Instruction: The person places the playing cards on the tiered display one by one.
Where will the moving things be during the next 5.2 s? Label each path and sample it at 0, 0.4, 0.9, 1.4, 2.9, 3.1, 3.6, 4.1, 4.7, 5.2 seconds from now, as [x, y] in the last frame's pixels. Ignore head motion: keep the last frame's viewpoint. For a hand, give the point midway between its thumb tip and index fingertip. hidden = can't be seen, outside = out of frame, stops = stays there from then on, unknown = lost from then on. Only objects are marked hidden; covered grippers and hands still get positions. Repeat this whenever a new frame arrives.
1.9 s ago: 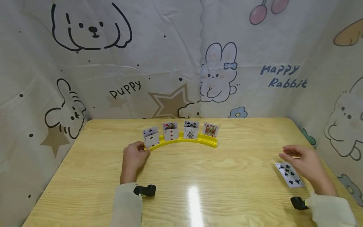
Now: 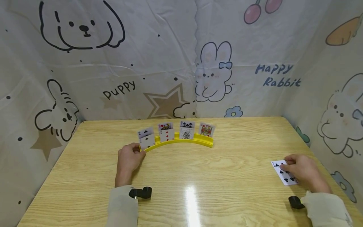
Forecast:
eight of clubs playing card: [285, 173] [285, 172] [285, 173] [288, 172] [249, 148] [243, 146] [229, 142] [217, 139] [207, 136] [206, 136]
right hand: [280, 161] [281, 162] [281, 162] [282, 159] [250, 141] [244, 139] [232, 138] [221, 134] [212, 133] [210, 133]

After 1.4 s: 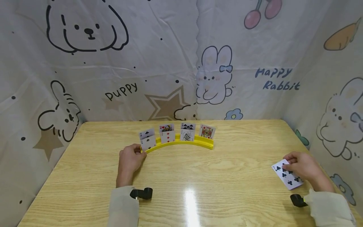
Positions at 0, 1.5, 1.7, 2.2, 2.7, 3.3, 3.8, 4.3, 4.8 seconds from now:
eight of clubs playing card: [288, 174] [249, 150] [243, 148] [230, 144] [218, 140] [208, 138] stops
right hand: [281, 161] [250, 143] [245, 141] [232, 140] [221, 136] [212, 135] [211, 135] stops

